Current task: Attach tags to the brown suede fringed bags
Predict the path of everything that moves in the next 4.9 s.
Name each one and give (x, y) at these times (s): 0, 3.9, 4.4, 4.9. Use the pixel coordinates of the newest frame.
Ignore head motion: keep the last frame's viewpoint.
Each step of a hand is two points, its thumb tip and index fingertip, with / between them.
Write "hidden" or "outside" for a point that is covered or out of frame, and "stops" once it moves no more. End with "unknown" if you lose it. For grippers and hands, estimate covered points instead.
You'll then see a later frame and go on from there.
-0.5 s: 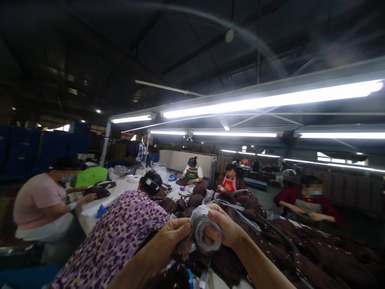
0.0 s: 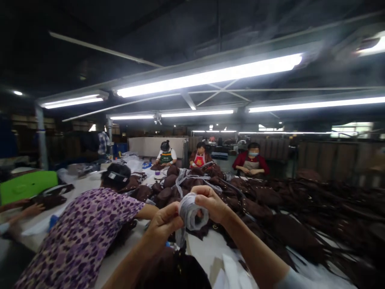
coiled strap in grey wrap: (193, 213) hidden hidden (199, 236)
white and tan paper band: hidden (222, 283) (225, 280) (222, 255)
right hand: (195, 199)/(195, 205) (220, 266)/(219, 268) (221, 265)/(220, 268) (219, 245)/(221, 255)

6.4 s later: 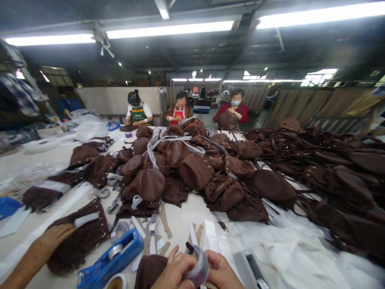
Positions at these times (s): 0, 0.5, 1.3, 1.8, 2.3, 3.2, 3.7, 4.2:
coiled strap in grey wrap: (199, 265) (199, 270) (193, 263) (186, 260) (192, 274) (186, 236) (189, 239) (194, 256)
white and tan paper band: (208, 283) (194, 243) (193, 240) (188, 240) (193, 271) (189, 242) (192, 246) (194, 260)
left hand: outside/(198, 277) outside/(195, 275) (191, 284)/(200, 274) (185, 275)/(193, 263) outside (185, 251)/(194, 245) (194, 243)/(198, 237) (191, 261)/(197, 260)
right hand: (196, 273)/(200, 268) (198, 271)/(194, 239) (204, 262)/(204, 244) unknown

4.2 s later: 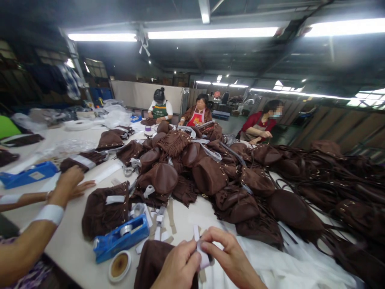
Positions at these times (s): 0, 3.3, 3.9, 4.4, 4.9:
coiled strap in grey wrap: (203, 253) outside (191, 270) (196, 268) (204, 268)
white and tan paper band: (203, 256) (193, 286) (183, 262) (188, 261) (197, 262)
left hand: (201, 256)/(206, 258) (190, 286)/outside (185, 262)/(185, 267) (194, 263)/(191, 267) (202, 264)/(198, 266)
right hand: (201, 243)/(202, 252) outside/(204, 274) outside outside outside

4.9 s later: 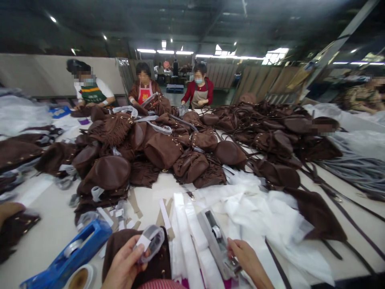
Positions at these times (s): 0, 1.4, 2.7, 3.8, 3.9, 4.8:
white and tan paper band: (144, 242) (149, 239) (146, 240) (152, 243) (152, 244) (148, 245)
left hand: (146, 242)/(149, 243) (151, 240)/(152, 241) (144, 237)/(148, 244) (151, 248)/(156, 248) (150, 252)/(155, 244) (142, 232)/(143, 239)

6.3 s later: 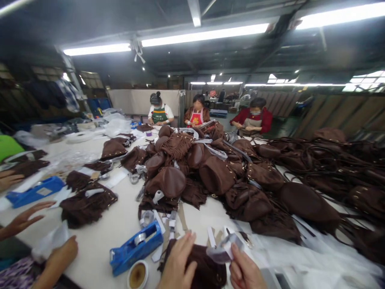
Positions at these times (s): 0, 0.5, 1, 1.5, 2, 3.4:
coiled strap in grey wrap: (226, 249) (209, 229) hidden hidden hidden hidden
brown suede bag: (197, 265) (192, 278) (195, 260) (198, 227) (202, 224) (203, 235)
left hand: (191, 266)/(196, 237) (176, 266)/(180, 260) (184, 214)/(183, 217) (173, 235)/(176, 240) (184, 267)/(185, 273) (183, 275)/(185, 283)
right hand: (232, 247)/(235, 264) (220, 253)/(220, 251) (218, 250)/(213, 248) (212, 232)/(216, 234) (220, 228)/(221, 232) outside

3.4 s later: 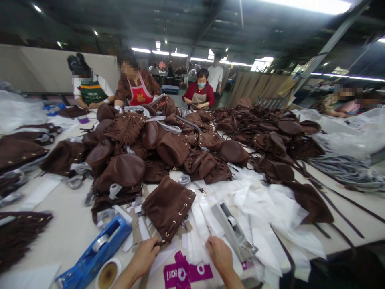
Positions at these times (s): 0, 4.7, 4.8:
brown suede bag: (168, 207) outside outside
thin white wrapping strip: (206, 225) outside outside
left hand: (156, 248)/(159, 253) outside outside

